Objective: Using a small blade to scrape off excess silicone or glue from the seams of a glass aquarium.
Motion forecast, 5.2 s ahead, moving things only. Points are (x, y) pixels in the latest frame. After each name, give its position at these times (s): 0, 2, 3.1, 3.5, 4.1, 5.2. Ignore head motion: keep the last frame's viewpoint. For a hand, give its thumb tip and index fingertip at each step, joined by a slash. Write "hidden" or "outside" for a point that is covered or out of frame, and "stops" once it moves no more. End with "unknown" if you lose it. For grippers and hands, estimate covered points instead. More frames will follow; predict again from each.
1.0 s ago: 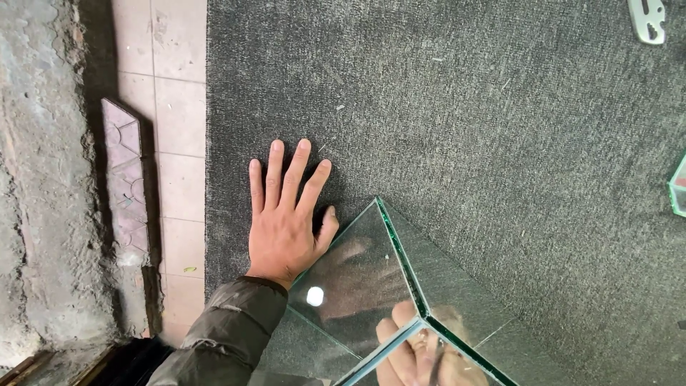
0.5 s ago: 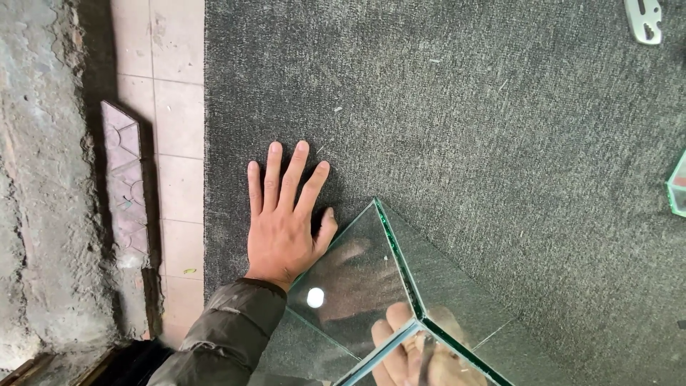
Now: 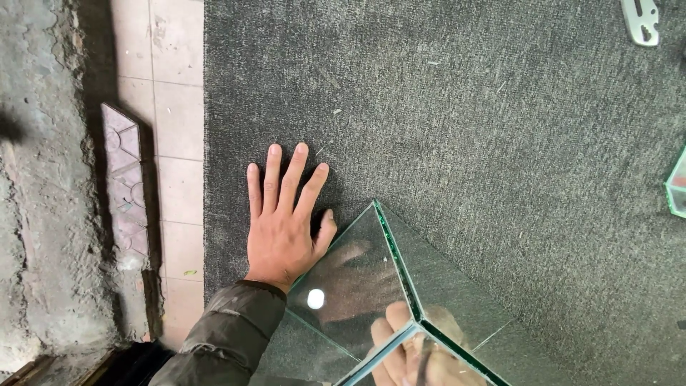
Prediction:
small metal scraping blade: (423, 359) (434, 356) (441, 359) (435, 361) hidden hidden
right hand: (404, 340)/(425, 358) (407, 311)/(422, 345) (424, 320)/(431, 363) (434, 356)/(434, 367) (430, 322)/(421, 332) (423, 326)/(426, 355)

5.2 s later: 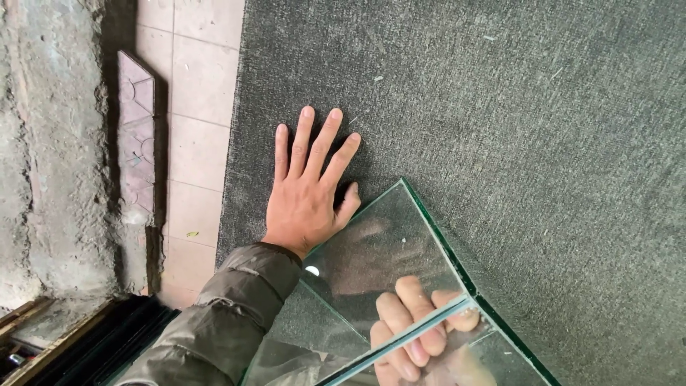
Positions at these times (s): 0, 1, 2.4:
right hand: (450, 306)/(451, 334) (454, 320)/(454, 321) (444, 311)/(449, 316)

